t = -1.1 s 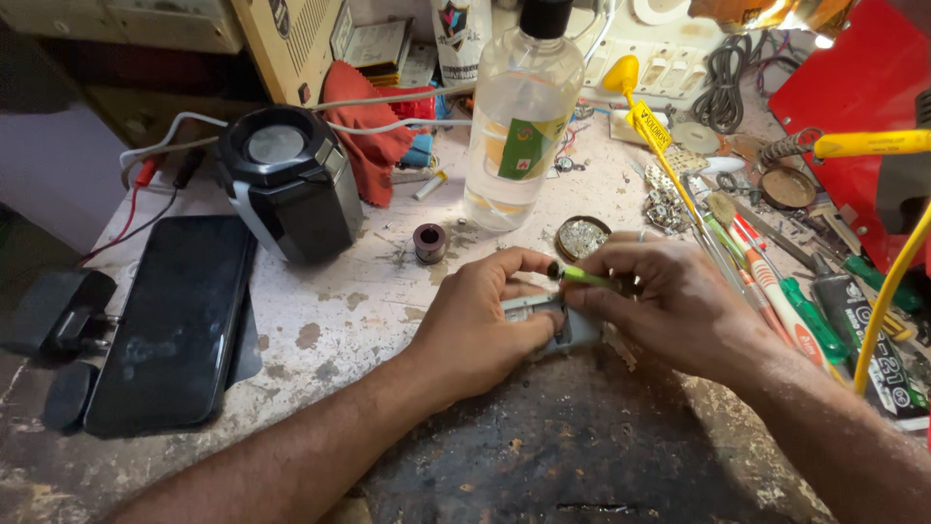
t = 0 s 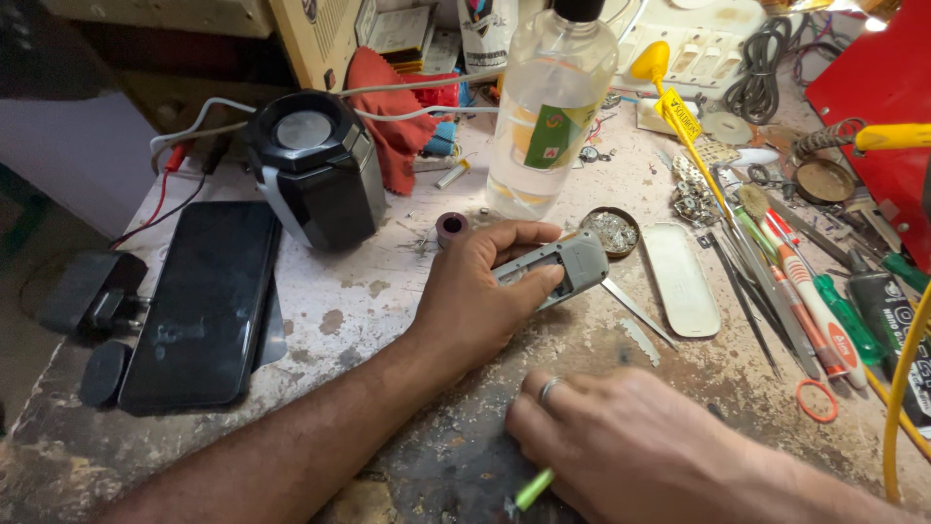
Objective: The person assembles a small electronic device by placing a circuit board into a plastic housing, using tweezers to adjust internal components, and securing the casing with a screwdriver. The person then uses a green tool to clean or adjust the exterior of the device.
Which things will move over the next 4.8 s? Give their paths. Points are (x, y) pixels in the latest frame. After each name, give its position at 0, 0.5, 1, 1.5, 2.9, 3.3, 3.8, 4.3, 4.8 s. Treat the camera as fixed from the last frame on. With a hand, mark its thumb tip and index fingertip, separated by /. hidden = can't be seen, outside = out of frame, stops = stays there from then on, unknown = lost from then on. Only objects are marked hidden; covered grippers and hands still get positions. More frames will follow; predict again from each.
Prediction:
grey mobile phone body: (553, 272) (561, 304) (566, 303) (569, 302) (564, 300) stops
green screwdriver with black cap: (535, 486) (604, 260) (624, 257) (677, 225) (643, 243) (636, 259) (648, 242) stops
left hand: (558, 273)/(559, 239) (577, 309)/(576, 271) (577, 305)/(580, 267) (578, 300)/(579, 274) (574, 300)/(573, 256) (576, 298)/(578, 250) (572, 294)/(580, 272) (574, 299)/(584, 276) (573, 301)/(572, 229)
right hand: (556, 448)/(563, 430) (598, 281)/(597, 271) (610, 280)/(602, 252) (649, 248)/(766, 185) (633, 275)/(719, 221) (595, 287)/(695, 245) (600, 273)/(720, 218) (612, 276)/(713, 225) (607, 277)/(697, 226)

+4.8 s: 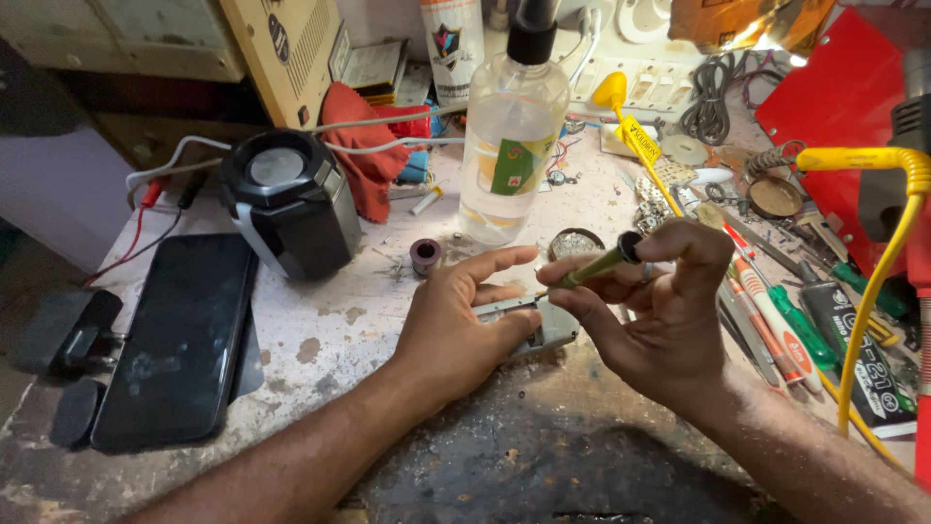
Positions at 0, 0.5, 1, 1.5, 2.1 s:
grey mobile phone body: (525, 325) (540, 315) (513, 302) (500, 271) (515, 310)
green screwdriver with black cap: (592, 268) (695, 141) (694, 229) stops
white phone back cover: (639, 294) (639, 294) (639, 294) (541, 291) (541, 301)
left hand: (535, 321)/(533, 253) (553, 320)/(538, 263) (532, 288)/(511, 267) (532, 308)/(516, 241) (550, 327)/(512, 221)
right hand: (564, 297)/(635, 248) (643, 196)/(704, 115) (639, 293)/(682, 296) (581, 288)/(566, 305) (568, 294)/(559, 246)

